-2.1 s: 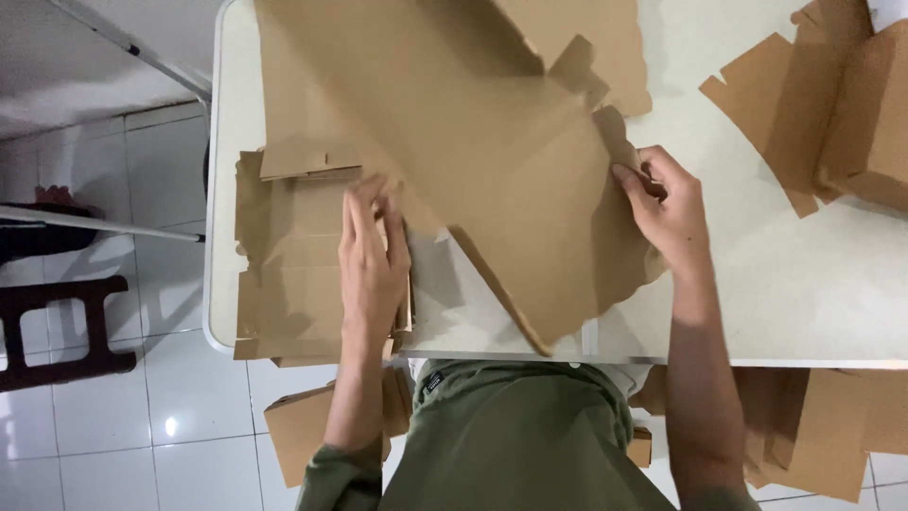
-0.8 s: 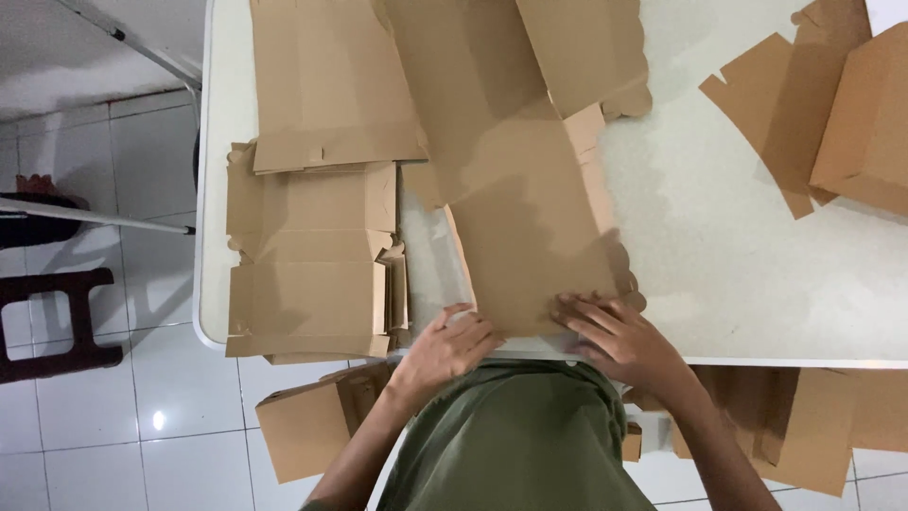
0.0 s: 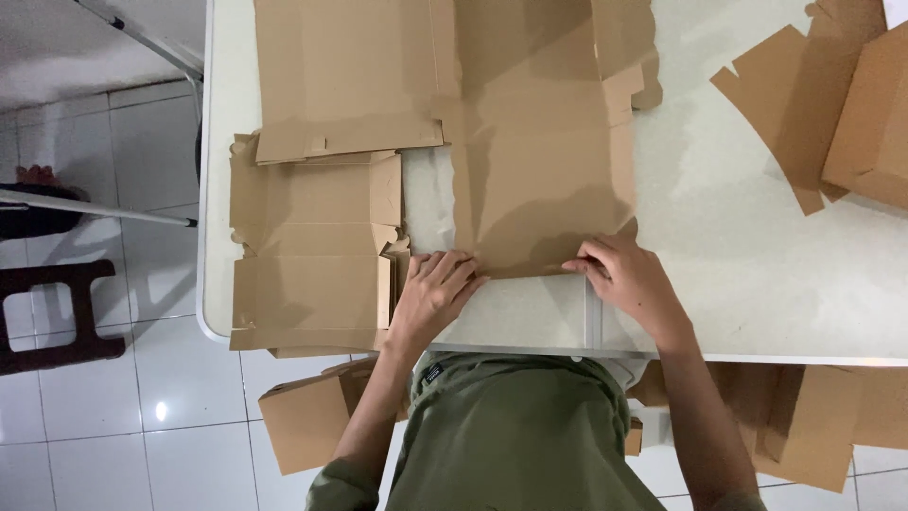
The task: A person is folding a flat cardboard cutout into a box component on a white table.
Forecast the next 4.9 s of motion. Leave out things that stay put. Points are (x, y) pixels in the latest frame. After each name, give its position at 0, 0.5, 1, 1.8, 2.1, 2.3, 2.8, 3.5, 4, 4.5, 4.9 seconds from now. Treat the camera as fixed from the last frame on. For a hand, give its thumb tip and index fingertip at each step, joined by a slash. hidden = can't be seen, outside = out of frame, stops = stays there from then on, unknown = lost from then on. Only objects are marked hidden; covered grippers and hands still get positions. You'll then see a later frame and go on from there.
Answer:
left hand: (485, 278)/(476, 270) (480, 289)/(474, 293) (488, 265)/(462, 262) (540, 256)/(536, 212) (519, 271)/(533, 206) (510, 272)/(526, 185) (488, 274)/(528, 178) (473, 281)/(499, 193) (509, 267)/(526, 188) (549, 272)/(543, 188) (497, 273)/(516, 193)
right hand: (573, 267)/(587, 270) (598, 285)/(601, 277) (587, 258)/(598, 249) (558, 241)/(564, 224) (562, 231)/(557, 229) (539, 250)/(548, 217) (544, 249)/(545, 222) (620, 248)/(603, 211) (583, 243)/(593, 229) (554, 230)/(558, 227) (608, 243)/(605, 216)

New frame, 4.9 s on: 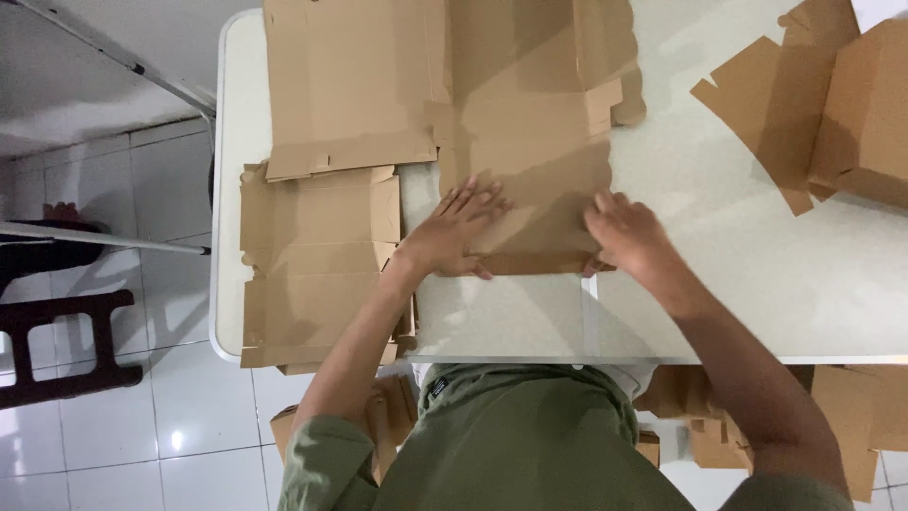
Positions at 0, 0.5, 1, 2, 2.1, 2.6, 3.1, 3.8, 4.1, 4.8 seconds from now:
left hand: (494, 285)/(509, 208) (527, 300)/(540, 278) (562, 328)/(562, 286) (599, 214)/(592, 165) (599, 215)/(591, 164) (590, 216)/(584, 171) (598, 217)/(581, 167) (602, 216)/(583, 180) (604, 215)/(584, 178) (593, 203)/(586, 172)
right hand: (601, 252)/(597, 226) (618, 257)/(622, 234) (594, 250)/(610, 216) (690, 153)/(667, 129) (691, 121)/(661, 100) (559, 132)/(578, 96) (538, 148)/(566, 96) (571, 103)/(598, 104) (578, 126)/(615, 126) (590, 150)/(603, 145)

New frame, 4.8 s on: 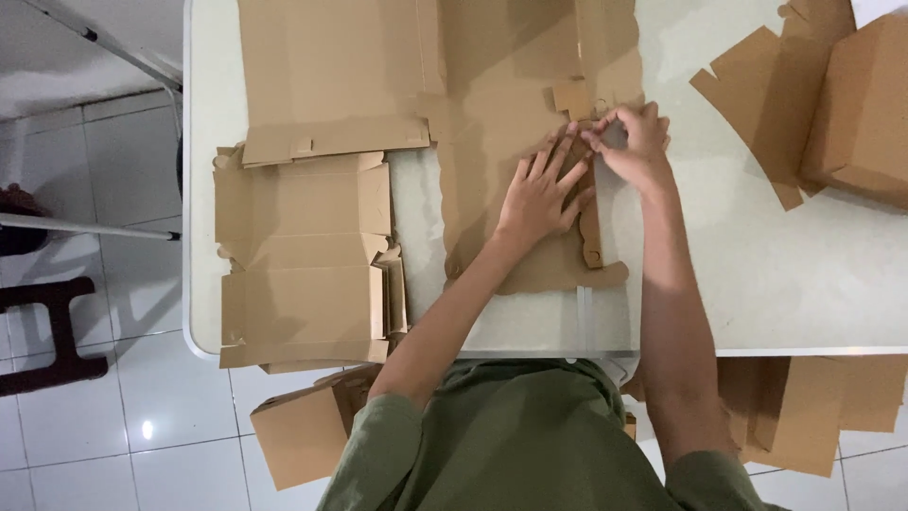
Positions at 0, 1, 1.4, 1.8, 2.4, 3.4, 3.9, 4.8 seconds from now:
left hand: (592, 194)/(585, 161) (581, 184)/(584, 158) (597, 207)/(585, 162) (597, 201)/(592, 154) (599, 275)/(598, 241) (598, 280)/(585, 246) (599, 289)/(582, 245) (576, 298)/(580, 243)
right hand: (589, 137)/(603, 132) (602, 263)/(627, 259) (595, 263)/(636, 251) (584, 291)/(598, 277) (598, 290)/(598, 286) (584, 159)/(616, 173) (596, 275)/(621, 272) (591, 286)/(617, 236)

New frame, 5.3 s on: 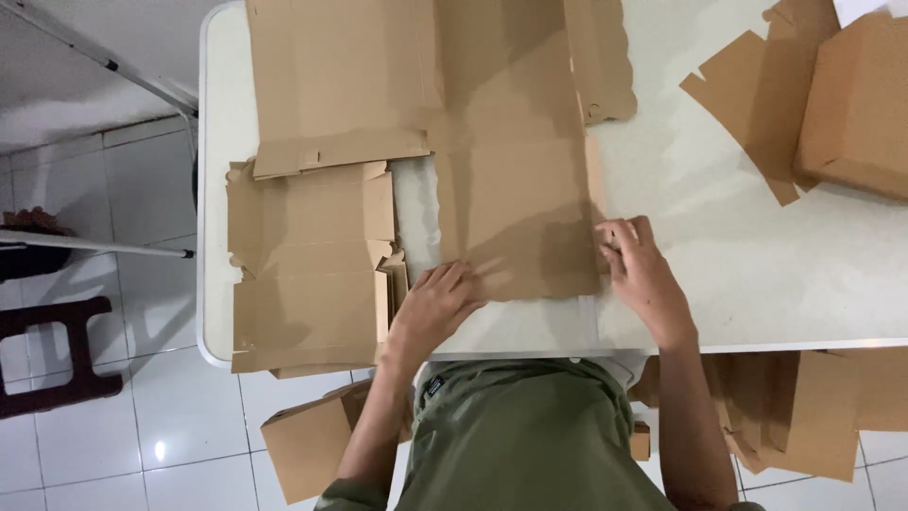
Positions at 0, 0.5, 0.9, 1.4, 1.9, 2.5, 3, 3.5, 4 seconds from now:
flat brown cardboard box cutout: (511, 131) (517, 132) (516, 131) (518, 129) (522, 129) (522, 130) (520, 129) (515, 168) (526, 173)
left hand: (484, 305)/(472, 288) (469, 290)/(467, 286) (467, 283)/(455, 280) (487, 276)/(464, 271) (532, 277)/(525, 226) (472, 278)/(471, 216) (479, 320)/(473, 237) (508, 225)/(510, 197) (500, 174)/(479, 133)
right hand: (603, 249)/(600, 230) (593, 295)/(575, 272) (594, 289)/(601, 274) (586, 260)/(603, 254) (543, 255)/(519, 227) (590, 265)/(610, 234) (599, 303)/(599, 241) (556, 228)/(521, 193) (545, 144)/(564, 93)

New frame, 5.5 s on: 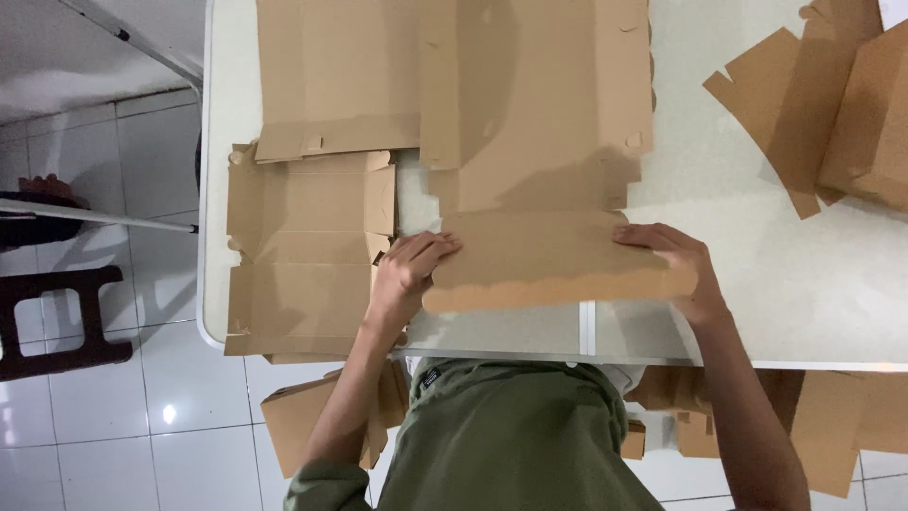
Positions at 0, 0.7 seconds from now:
flat brown cardboard box cutout: (536, 156) (540, 130)
left hand: (442, 257)/(457, 250) (472, 178)/(447, 173)
right hand: (629, 256)/(616, 240) (615, 165)/(637, 155)

